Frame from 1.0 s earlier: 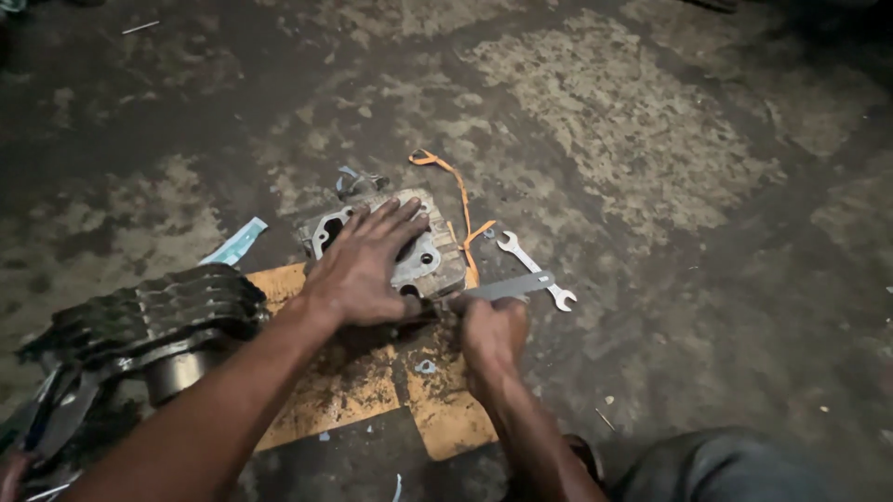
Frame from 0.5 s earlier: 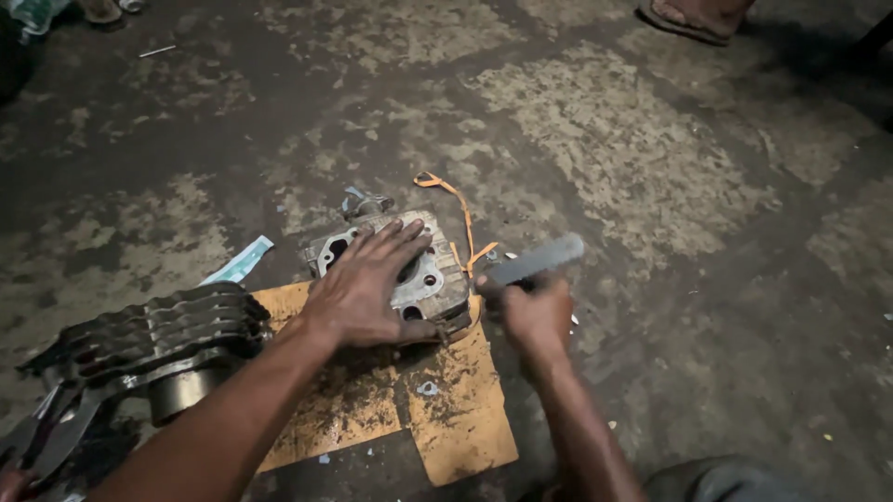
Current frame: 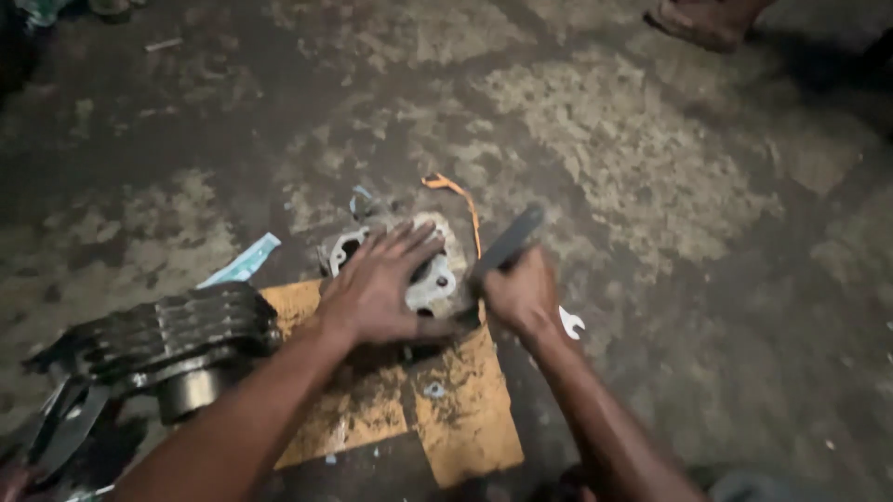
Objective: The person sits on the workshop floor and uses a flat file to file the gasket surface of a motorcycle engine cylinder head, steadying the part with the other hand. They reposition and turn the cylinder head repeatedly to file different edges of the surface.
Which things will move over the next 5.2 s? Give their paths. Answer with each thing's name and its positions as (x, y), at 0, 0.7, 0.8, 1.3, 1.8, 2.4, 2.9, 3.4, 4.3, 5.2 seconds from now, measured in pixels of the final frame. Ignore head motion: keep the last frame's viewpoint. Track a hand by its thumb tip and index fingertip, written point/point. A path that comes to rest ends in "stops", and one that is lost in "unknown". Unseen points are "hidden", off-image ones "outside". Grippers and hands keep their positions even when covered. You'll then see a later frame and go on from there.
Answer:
flat grey metal file: (505, 247) (520, 301) (514, 299) (563, 282) (518, 300) (562, 284) (554, 291) (539, 288) (509, 310) (519, 321)
left hand: (446, 347)/(434, 243) (418, 338)/(434, 238) (421, 337)/(436, 239) (416, 335)/(431, 239) (417, 337)/(437, 237) (417, 336)/(434, 237) (417, 335)/(436, 241) (425, 333)/(434, 243) (423, 330)/(440, 242) (416, 329)/(436, 240)
right hand: (471, 284)/(481, 278) (484, 317)/(494, 311) (483, 318)/(492, 312) (513, 297)/(537, 300) (495, 321)/(511, 309) (518, 297)/(530, 292) (517, 308)/(520, 289) (520, 280)/(523, 293) (494, 301)/(533, 294) (494, 310)/(517, 314)

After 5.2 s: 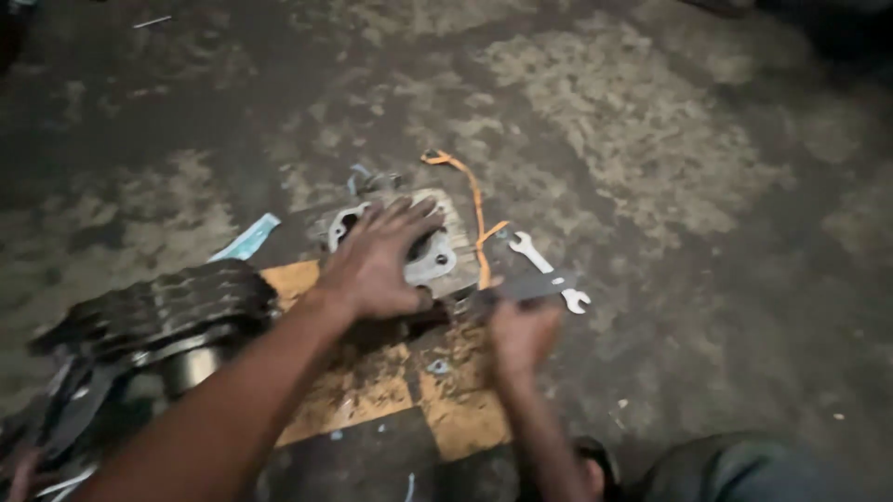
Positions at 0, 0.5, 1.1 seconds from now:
flat grey metal file: (522, 290) (529, 266) (545, 247)
right hand: (496, 278)/(520, 283) (533, 251)/(537, 252) (540, 240)/(538, 232)

